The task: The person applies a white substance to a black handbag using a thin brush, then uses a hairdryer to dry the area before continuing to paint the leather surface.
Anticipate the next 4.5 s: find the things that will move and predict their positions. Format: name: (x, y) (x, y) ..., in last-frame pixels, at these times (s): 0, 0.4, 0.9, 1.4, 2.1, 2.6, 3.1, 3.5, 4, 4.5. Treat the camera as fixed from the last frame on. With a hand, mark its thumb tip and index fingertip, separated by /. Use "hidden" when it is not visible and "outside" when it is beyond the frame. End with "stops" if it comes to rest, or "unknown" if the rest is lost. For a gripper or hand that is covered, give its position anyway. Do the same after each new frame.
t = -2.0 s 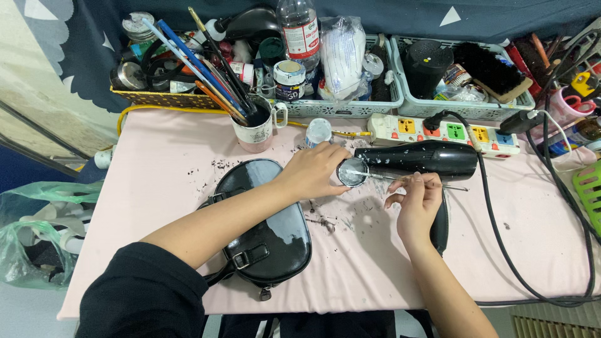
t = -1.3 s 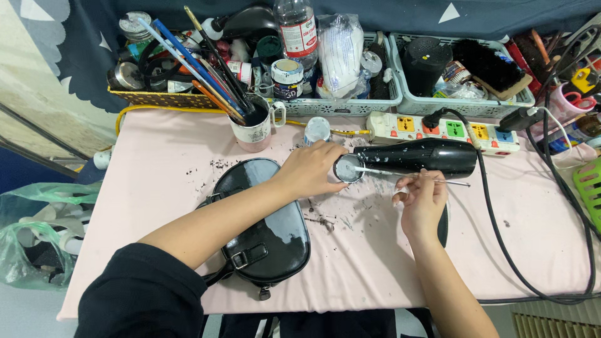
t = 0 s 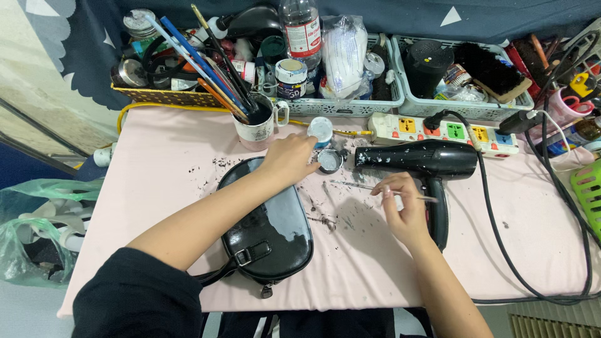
black leather handbag: (267, 225) (267, 225) (267, 225) (267, 225) (266, 222) (269, 228) (272, 214) (271, 186) (261, 182) (261, 183)
thin clear-handled paintbrush: (383, 191) (382, 185) (377, 191) (382, 192) (390, 199) (398, 178) (405, 173) (420, 176) (312, 207) (323, 211)
left hand: (317, 167)/(311, 146) (310, 163)/(306, 144) (296, 166)/(291, 150) (278, 154)/(272, 138) (250, 169)/(237, 171) (242, 181)/(246, 180) (244, 175)/(247, 161) (242, 157)/(236, 136) (233, 154)/(230, 135) (233, 155)/(229, 135)
right hand: (384, 189)/(386, 189) (386, 179)/(387, 183) (378, 190)/(379, 192) (382, 188)/(383, 191) (384, 193)/(388, 195) (411, 178)/(413, 180) (421, 172)/(420, 175) (446, 186)/(447, 188) (314, 207)/(316, 207) (314, 206)/(312, 202)

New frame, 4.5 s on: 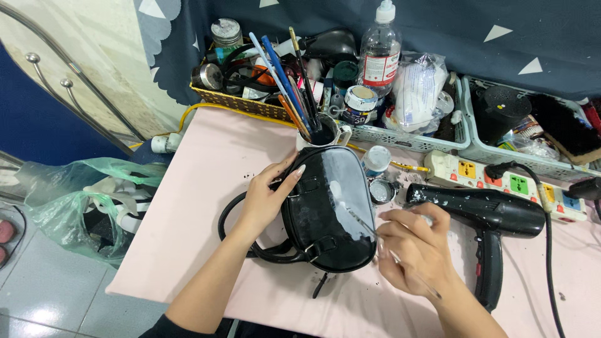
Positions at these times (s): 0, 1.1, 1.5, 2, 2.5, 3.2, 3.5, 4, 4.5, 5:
thin clear-handled paintbrush: (389, 250) (393, 246) (379, 226) (374, 235) (386, 233) (371, 221) (377, 233) (391, 231) (377, 215) (381, 219)
right hand: (376, 242)/(381, 239) (388, 239)/(392, 238) (380, 228)/(383, 228) (372, 233)/(375, 230) (383, 223)/(388, 225) (370, 226)/(373, 222) (371, 225)/(374, 222) (383, 218)/(383, 214) (379, 214)/(379, 213) (373, 210)/(374, 208)

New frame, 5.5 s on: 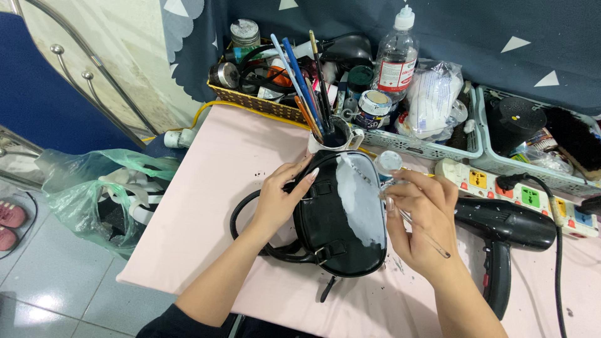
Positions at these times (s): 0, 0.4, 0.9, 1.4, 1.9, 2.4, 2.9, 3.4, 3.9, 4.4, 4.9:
thin clear-handled paintbrush: (394, 205) (400, 202) (391, 212) (395, 208) (404, 208) (404, 210) (394, 213) (399, 218) (407, 209) (405, 214) (413, 223)
right hand: (392, 204)/(397, 203) (399, 197)/(407, 198) (390, 205)/(394, 205) (391, 200)/(397, 202) (399, 199)/(405, 203) (397, 202)/(402, 204) (388, 204)/(394, 205) (385, 205)/(390, 206) (404, 201)/(410, 205) (402, 206)/(406, 206) (397, 206)/(400, 207)

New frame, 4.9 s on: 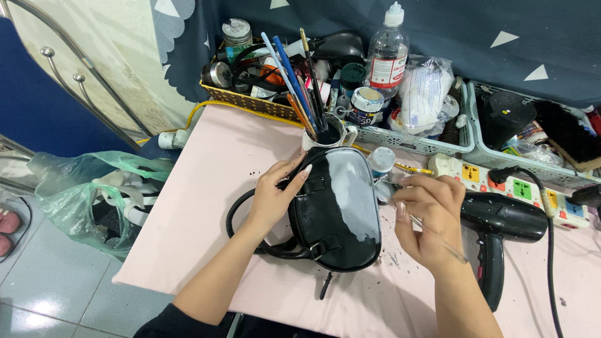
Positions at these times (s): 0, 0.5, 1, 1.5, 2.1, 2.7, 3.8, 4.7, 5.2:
thin clear-handled paintbrush: (409, 218) (417, 201) (421, 202) (420, 197) (431, 183) (401, 187) (432, 202) (392, 214) (403, 218)
right hand: (394, 202)/(397, 202) (409, 193)/(417, 196) (411, 189)/(419, 194) (412, 185)/(420, 190) (422, 169)/(427, 179) (403, 181)/(410, 186) (429, 183)/(432, 198) (394, 199)/(402, 217) (402, 198)/(406, 215)

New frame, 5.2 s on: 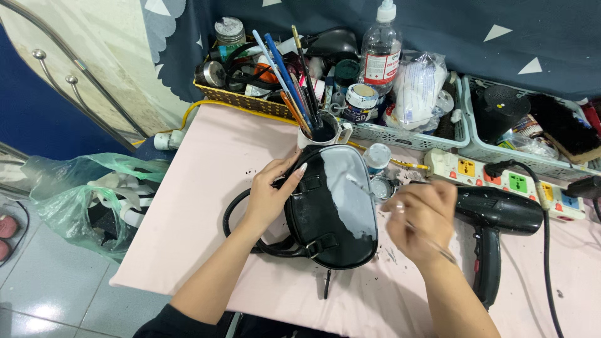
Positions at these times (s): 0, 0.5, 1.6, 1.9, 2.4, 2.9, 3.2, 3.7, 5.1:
thin clear-handled paintbrush: (397, 216) (416, 215) (402, 218) (402, 210) (409, 210) (423, 211) (479, 215) (424, 236) (430, 243)
right hand: (395, 196)/(400, 212) (406, 189)/(410, 205) (389, 199)/(399, 210) (394, 198)/(396, 204) (403, 197)/(404, 204) (410, 192)/(418, 203) (457, 198)/(461, 204) (431, 260)/(424, 242) (431, 249)/(432, 248)

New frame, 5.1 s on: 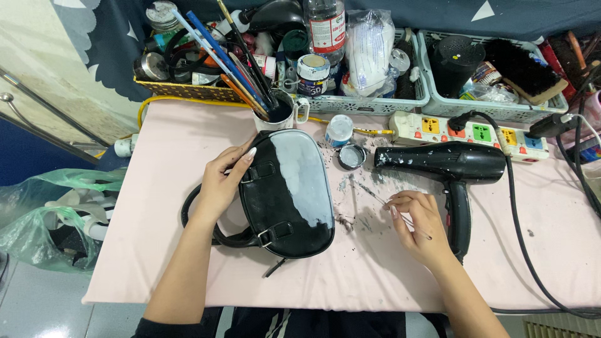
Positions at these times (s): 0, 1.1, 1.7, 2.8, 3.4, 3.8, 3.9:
black leather handbag: (286, 194) (286, 194) (286, 194) (285, 193) (299, 202) (300, 207) (301, 209)
thin clear-handled paintbrush: (390, 207) (395, 211) (394, 207) (389, 192) (383, 182) (371, 200) (371, 200)
left hand: (251, 156)/(253, 139) (251, 156)/(253, 141) (251, 155)/(252, 139) (251, 155)/(253, 138) (276, 153)/(279, 158) (276, 161)/(281, 160) (278, 164)/(282, 158)
right hand: (394, 212)/(394, 211) (396, 212)/(398, 211) (396, 206)/(398, 206) (387, 198)/(388, 189) (383, 190)/(387, 185) (396, 219)/(383, 204) (420, 211)/(427, 194)

